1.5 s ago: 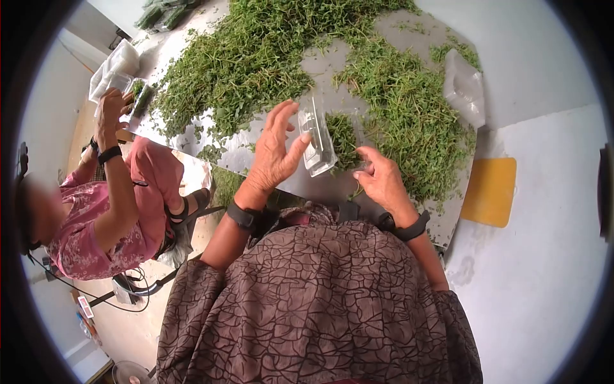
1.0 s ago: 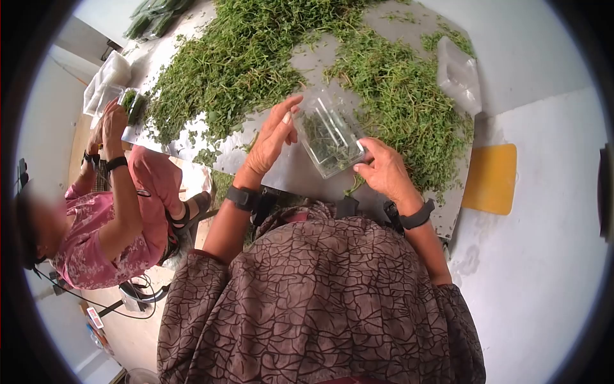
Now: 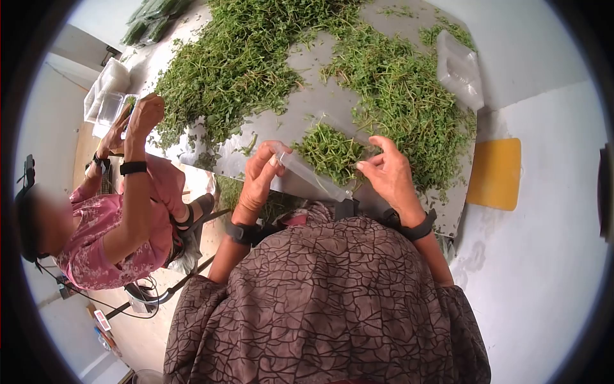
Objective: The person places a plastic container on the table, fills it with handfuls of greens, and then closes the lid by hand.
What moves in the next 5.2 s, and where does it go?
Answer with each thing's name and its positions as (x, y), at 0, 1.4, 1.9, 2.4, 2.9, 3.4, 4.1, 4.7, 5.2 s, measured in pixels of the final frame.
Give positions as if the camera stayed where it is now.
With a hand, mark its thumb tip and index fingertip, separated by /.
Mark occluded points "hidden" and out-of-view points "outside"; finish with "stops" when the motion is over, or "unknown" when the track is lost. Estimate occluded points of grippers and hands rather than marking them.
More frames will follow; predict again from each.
clear plastic clamshell container of greens: (326, 156) (339, 157) (339, 156) (340, 154) (341, 154) (341, 156) (339, 158) (340, 160) (343, 160)
left hand: (277, 159)/(289, 155) (300, 154)/(303, 140) (303, 152)/(305, 134) (308, 138)/(311, 132) (313, 132)/(313, 132) stops
right hand: (360, 165)/(370, 141) (377, 167)/(377, 152) (381, 153)/(379, 144) (381, 151)/(380, 142) (381, 149)/(380, 142) (380, 139)/(377, 138) (379, 140)/(373, 146) (382, 142)/(374, 142) (387, 139)/(380, 136)

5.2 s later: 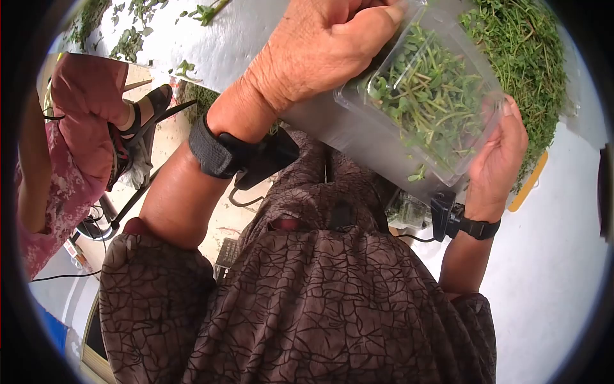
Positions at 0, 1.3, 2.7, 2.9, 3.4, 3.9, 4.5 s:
left hand: (397, 10)/(399, 13) (398, 15)/(395, 25) (387, 13)/(390, 12) (282, 22)/(303, 8) (259, 199)/(261, 192) (262, 214)/(265, 203) (259, 224)/(267, 215)
right hand: (507, 105)/(491, 87) (508, 106)/(498, 91) (502, 106)/(487, 112) (503, 107)/(486, 114) (500, 105)/(483, 110) stops

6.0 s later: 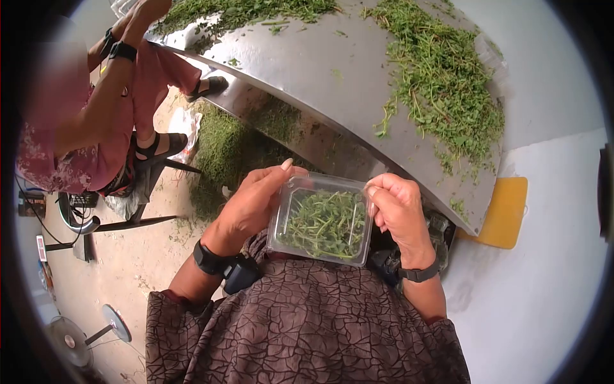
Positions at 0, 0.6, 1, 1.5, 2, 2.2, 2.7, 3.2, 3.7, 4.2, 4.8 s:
clear plastic clamshell container of greens: (321, 220) (320, 236) (319, 238) (321, 248) (316, 256) (315, 259) (316, 266) (318, 276) (336, 272) stops
left hand: (282, 159)/(306, 176) (297, 190)/(311, 202) (295, 191)/(307, 203) (297, 202)/(308, 214) (291, 217)/(296, 222) (290, 220)/(294, 226) (291, 227)/(296, 230) (289, 242)/(294, 242) (311, 242)/(313, 239) (317, 251)/(320, 247) (314, 249)/(318, 246)
right hand: (373, 188)/(364, 195) (363, 211)/(358, 218) (364, 215)/(359, 228) (361, 227)/(359, 235) (356, 233)/(358, 242) (356, 237)/(359, 245) (365, 248)/(359, 251) (363, 260)/(361, 261) (377, 259)/(375, 263) stops

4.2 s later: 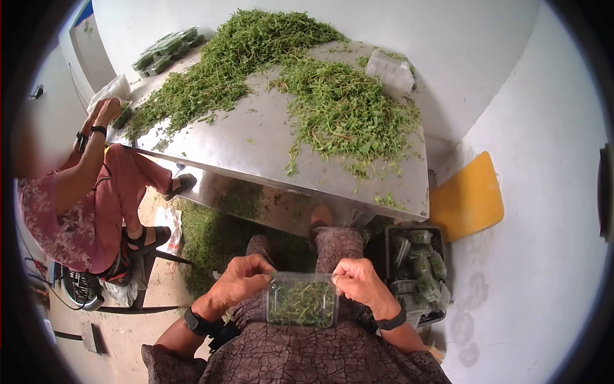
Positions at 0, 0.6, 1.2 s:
clear plastic clamshell container of greens: (301, 300) (299, 301) (310, 289)
left hand: (270, 279)/(273, 277) (269, 280)/(273, 277) (280, 266)/(283, 264)
right hand: (334, 279)/(336, 283) (333, 280)/(334, 285) (340, 268)/(340, 273)

